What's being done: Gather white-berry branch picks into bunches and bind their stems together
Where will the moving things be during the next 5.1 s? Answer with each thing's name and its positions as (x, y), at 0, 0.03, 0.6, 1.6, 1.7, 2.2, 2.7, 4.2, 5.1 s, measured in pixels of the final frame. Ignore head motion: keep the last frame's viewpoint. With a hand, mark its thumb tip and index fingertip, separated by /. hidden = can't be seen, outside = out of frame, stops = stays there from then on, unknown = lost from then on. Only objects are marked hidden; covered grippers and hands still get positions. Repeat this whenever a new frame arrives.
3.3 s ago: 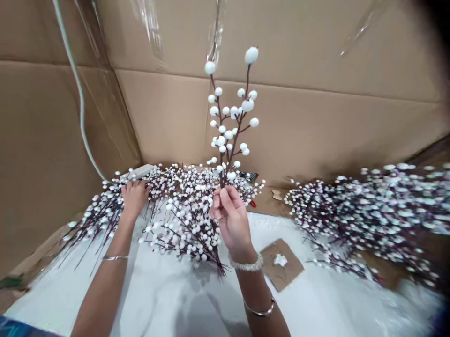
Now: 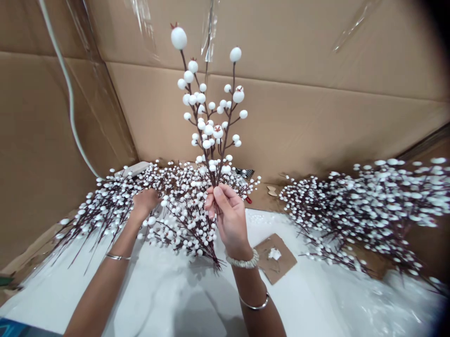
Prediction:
bunch of white-berry branches: (212, 129) (212, 129) (218, 131) (172, 149) (195, 138) (221, 132) (220, 134) (155, 153) (224, 129)
left hand: (162, 199)/(156, 198) (161, 199)/(155, 198) (143, 179)/(139, 183) (165, 192)/(165, 198) (150, 179)/(151, 186) (165, 197)/(163, 201) (152, 175)/(154, 178) (183, 204)/(174, 202) (151, 208)/(143, 211)
right hand: (215, 187)/(208, 192) (215, 187)/(208, 192) (214, 187)/(208, 190) (187, 197)/(185, 206) (200, 192)/(196, 199) (219, 187)/(214, 192) (215, 186)/(210, 192) (179, 203)/(180, 211) (218, 186)/(214, 192)

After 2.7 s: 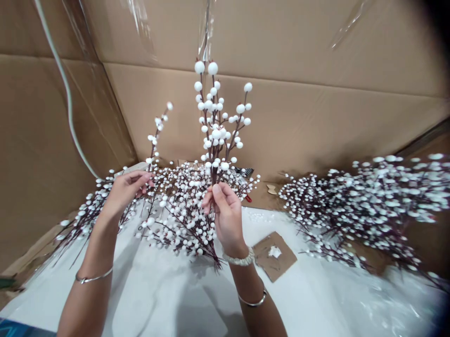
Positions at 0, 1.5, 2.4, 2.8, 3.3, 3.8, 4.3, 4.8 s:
bunch of white-berry branches: (218, 133) (154, 153) (222, 128) (201, 137) (172, 148) (220, 137) (228, 135) (227, 134)
white-berry branch pick: hidden hidden hidden (107, 148) (125, 147) hidden hidden hidden
left hand: (151, 175)/(153, 178) (182, 203)/(173, 201) (151, 208)/(143, 211) (138, 187)/(137, 192) (162, 190)/(160, 189) (159, 187)/(154, 193) (149, 191)/(148, 193) (148, 189)/(148, 190)
right hand: (214, 185)/(209, 191) (178, 202)/(179, 210) (217, 184)/(212, 191) (199, 190)/(196, 202) (176, 204)/(177, 213) (215, 186)/(212, 192) (220, 183)/(218, 189) (221, 184)/(217, 190)

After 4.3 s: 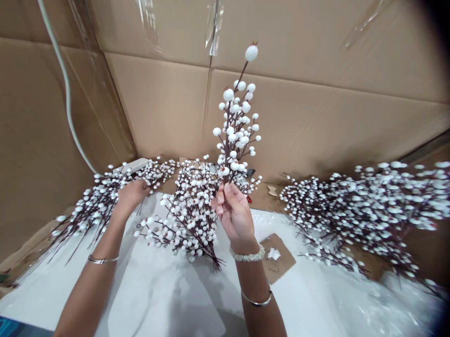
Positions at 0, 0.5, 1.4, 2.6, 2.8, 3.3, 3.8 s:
bunch of white-berry branches: (235, 134) (235, 133) (186, 148) (245, 136) (244, 137) (226, 143) (203, 148)
white-berry branch pick: hidden hidden hidden hidden hidden (159, 136) (144, 155)
left hand: (149, 189)/(147, 190) (148, 186)/(148, 187) (179, 203)/(169, 198) unknown
right hand: (225, 184)/(222, 190) (226, 186)/(222, 191) (185, 201)/(182, 211) (227, 188)/(221, 194) (225, 187)/(220, 194) (197, 194)/(190, 205) (186, 198)/(186, 209)

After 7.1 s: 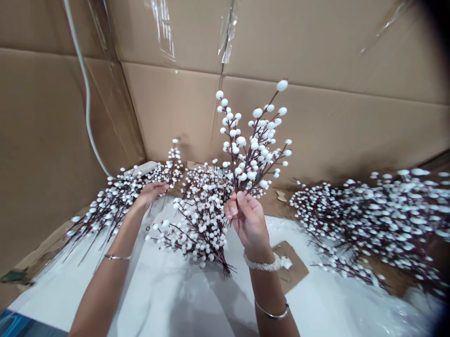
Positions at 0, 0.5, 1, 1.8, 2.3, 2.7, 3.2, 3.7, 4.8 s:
bunch of white-berry branches: (251, 150) (248, 153) (221, 156) (254, 149) (258, 147) (258, 148) (257, 147) (255, 148) (212, 155)
white-berry branch pick: (173, 166) (163, 150) (161, 152) hidden hidden hidden hidden hidden hidden
white-berry branch pick: hidden hidden hidden hidden hidden hidden hidden (173, 173) (156, 145)
left hand: (172, 186)/(168, 188) (169, 179)/(166, 175) (191, 207)/(186, 202) (182, 191)/(174, 195) unknown
right hand: (239, 193)/(233, 200) (231, 191)/(224, 199) (202, 205)/(197, 213) (231, 192)/(227, 199) (234, 190)/(229, 198) (235, 190)/(230, 197) (235, 190)/(229, 197) (234, 190)/(229, 196) (194, 208)/(188, 217)

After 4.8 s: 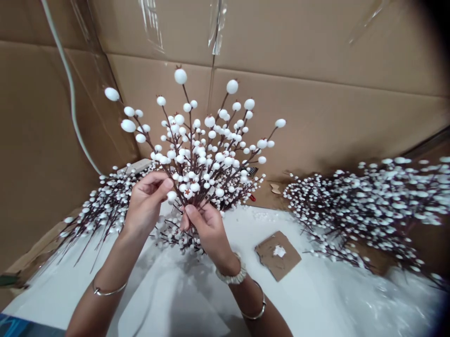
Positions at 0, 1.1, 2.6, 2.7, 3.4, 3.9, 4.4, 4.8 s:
bunch of white-berry branches: (204, 150) (200, 155) (268, 136) (268, 136) (271, 136) (263, 138) (232, 144) (221, 145)
white-berry branch pick: hidden hidden hidden hidden (163, 175) (156, 145) (129, 128) (159, 130)
left hand: (175, 181)/(168, 182) (175, 182)/(172, 182) (177, 193)/(172, 196) (174, 192)/(169, 196) (159, 189)/(158, 192) (168, 178)/(165, 179) (165, 196)/(162, 192) (193, 201)/(186, 202)
right hand: (188, 203)/(183, 212) (192, 198)/(188, 211) (236, 180)/(231, 192) (237, 180)/(231, 192) (238, 180)/(231, 192) (232, 181)/(226, 194) (206, 192)/(197, 204) (198, 197)/(190, 211)

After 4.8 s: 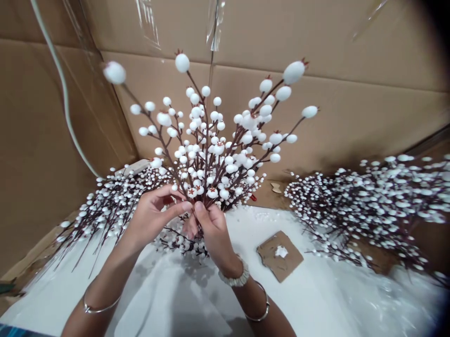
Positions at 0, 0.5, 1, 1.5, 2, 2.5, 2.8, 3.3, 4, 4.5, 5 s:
bunch of white-berry branches: (221, 145) (214, 142) (255, 135) (251, 138) (235, 143) (220, 150) (211, 150) (212, 148) (235, 144) stops
white-berry branch pick: (156, 131) (149, 140) hidden hidden hidden hidden hidden hidden hidden hidden hidden
left hand: (193, 205)/(186, 205) (185, 196)/(180, 197) (178, 196)/(174, 196) (165, 175)/(163, 175) (191, 194)/(183, 193) (197, 200)/(190, 200) (191, 195)/(186, 196) (193, 196)/(189, 197) (146, 187)/(146, 188) (155, 190)/(154, 191) (144, 167)/(140, 169)
right hand: (198, 200)/(190, 215) (196, 202)/(192, 214) (228, 188)/(221, 200) (227, 187)/(217, 198) (210, 191)/(200, 203) (202, 196)/(196, 205) (200, 197)/(195, 207) (199, 199)/(193, 208) (217, 188)/(211, 199) stops

